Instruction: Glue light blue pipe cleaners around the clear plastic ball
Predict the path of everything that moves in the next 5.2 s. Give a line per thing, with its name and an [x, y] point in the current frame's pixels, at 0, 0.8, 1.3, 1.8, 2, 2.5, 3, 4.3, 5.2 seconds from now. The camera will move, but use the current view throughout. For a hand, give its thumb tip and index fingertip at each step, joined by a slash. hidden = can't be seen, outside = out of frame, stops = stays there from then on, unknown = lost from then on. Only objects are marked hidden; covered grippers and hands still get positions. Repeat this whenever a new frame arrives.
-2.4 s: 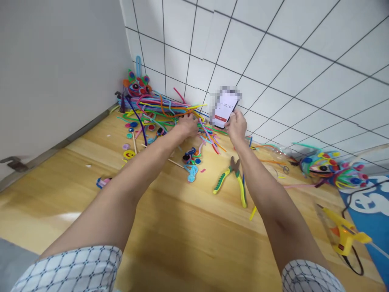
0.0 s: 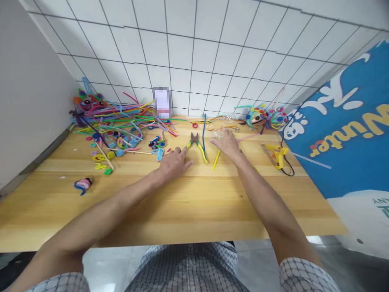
clear plastic ball: [221, 136] [196, 168] [197, 168] [196, 175] [196, 174] [195, 171] [195, 171] [195, 173] [192, 165]
left hand: [190, 162]/[186, 150] [197, 180]/[196, 156] [203, 189]/[198, 156] [196, 171]/[195, 168] [197, 171]/[194, 170] [197, 174]/[197, 160] [197, 174]/[196, 162] [198, 175]/[197, 162] [190, 161]/[191, 157]
right hand: [211, 141]/[219, 128] [192, 183]/[202, 155] [197, 186]/[200, 156] [192, 184]/[197, 159] [191, 185]/[196, 158] [192, 183]/[198, 157] [190, 183]/[196, 156] [197, 175]/[194, 158] [196, 178]/[201, 155]

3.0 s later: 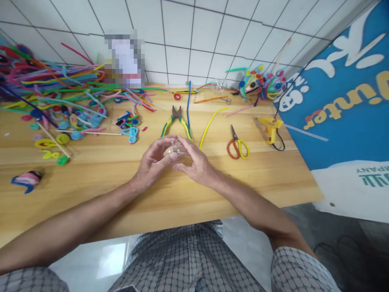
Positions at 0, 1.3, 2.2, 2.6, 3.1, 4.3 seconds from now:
left hand: [176, 157]/[174, 142] [177, 158]/[176, 142] [166, 142]/[170, 136] [162, 135]/[170, 135] [162, 135]/[172, 137] [179, 152]/[173, 138]
right hand: [170, 167]/[175, 134] [177, 158]/[174, 137] [179, 160]/[182, 133] [180, 160]/[183, 134] [170, 176]/[172, 144] [195, 144]/[196, 134]

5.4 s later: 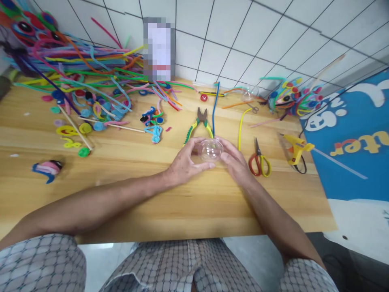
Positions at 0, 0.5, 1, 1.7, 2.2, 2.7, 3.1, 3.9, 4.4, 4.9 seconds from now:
clear plastic ball: [211, 151] [213, 156] [210, 159] [214, 158] [207, 158] [208, 157] [210, 157] stops
yellow hot glue gun: [297, 147] [297, 147] [297, 147] [297, 147] [297, 147] [284, 140] [269, 132] [247, 146] stops
left hand: [215, 166]/[207, 140] [215, 171]/[216, 143] [212, 161]/[216, 159] [216, 172]/[216, 146] [210, 167]/[215, 146] [211, 167]/[212, 144] [211, 168]/[214, 145] stops
right hand: [220, 154]/[215, 138] [221, 161]/[216, 144] [214, 169]/[211, 149] [215, 163]/[212, 145] [302, 156]/[311, 157] unknown

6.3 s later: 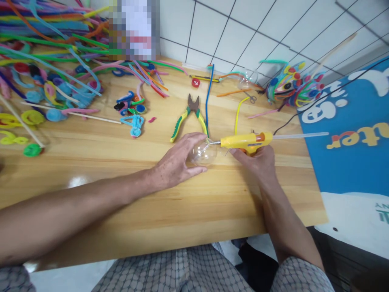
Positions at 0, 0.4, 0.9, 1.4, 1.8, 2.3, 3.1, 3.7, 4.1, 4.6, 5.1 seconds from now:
yellow hot glue gun: [248, 142] [248, 142] [246, 142] [248, 141] [245, 143] [246, 143] [246, 142] [245, 143] [244, 143] [310, 126] [296, 136]
right hand: [227, 147]/[237, 149] [226, 147]/[237, 148] [226, 148]/[234, 148] [228, 147]/[237, 148] [227, 148]/[235, 149] [229, 148]/[237, 146] [229, 147]/[235, 148] [228, 149]/[236, 147] [230, 148]/[236, 147] [281, 130]/[282, 134] [285, 138]/[288, 138]

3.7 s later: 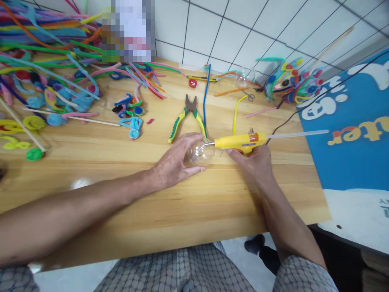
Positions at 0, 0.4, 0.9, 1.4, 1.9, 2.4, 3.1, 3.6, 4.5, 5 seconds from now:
clear plastic ball: [202, 152] [202, 153] [197, 154] [202, 157] [202, 156] [200, 153] [182, 158] [122, 117] [142, 131] [152, 137]
yellow hot glue gun: [242, 142] [242, 142] [307, 123] [295, 133] [289, 133] stops
bent light blue pipe cleaner: [83, 71] [83, 71] [83, 71] [83, 71] [83, 71] [83, 71] [83, 71] [83, 71] [88, 72] [113, 70]
left hand: [204, 167]/[206, 138] [203, 167]/[206, 138] [201, 166]/[202, 141] [200, 169]/[207, 142] [200, 169]/[204, 143] [204, 168]/[204, 140] [188, 175]/[183, 139] [134, 132]/[110, 95] [152, 144]/[138, 110] [161, 152]/[153, 119]
right hand: [226, 148]/[233, 146] [227, 147]/[233, 145] [279, 128]/[280, 132] [285, 135]/[287, 135] [283, 141]/[293, 139] [249, 143]/[250, 139] [163, 81]/[163, 81] [107, 54]/[105, 51] [85, 74]/[96, 77] [91, 68]/[114, 74]

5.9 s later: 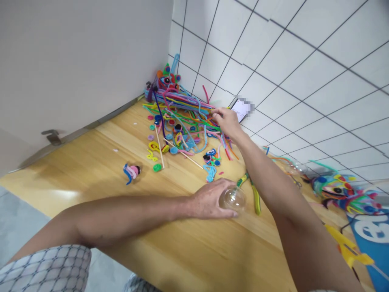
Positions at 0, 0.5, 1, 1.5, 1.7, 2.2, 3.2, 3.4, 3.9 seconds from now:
long light blue pipe cleaner: [194, 103] [193, 103] [193, 103] [193, 105] [197, 108] [231, 136] [219, 130] [231, 131] [265, 148]
left hand: [240, 219]/[237, 187] [240, 220]/[237, 188] [241, 222]/[238, 188] [241, 221]/[238, 188] [238, 220]/[238, 189] [237, 218]/[236, 187] [233, 221]/[238, 192] [232, 222]/[238, 192] [229, 219]/[238, 193]
right hand: [215, 115]/[210, 115] [209, 115]/[206, 114] [209, 114]/[205, 114] [209, 112]/[205, 114] [214, 115]/[211, 116] [258, 150]/[257, 149] [235, 136]/[233, 137] [247, 141]/[246, 142] [272, 168]/[271, 172]

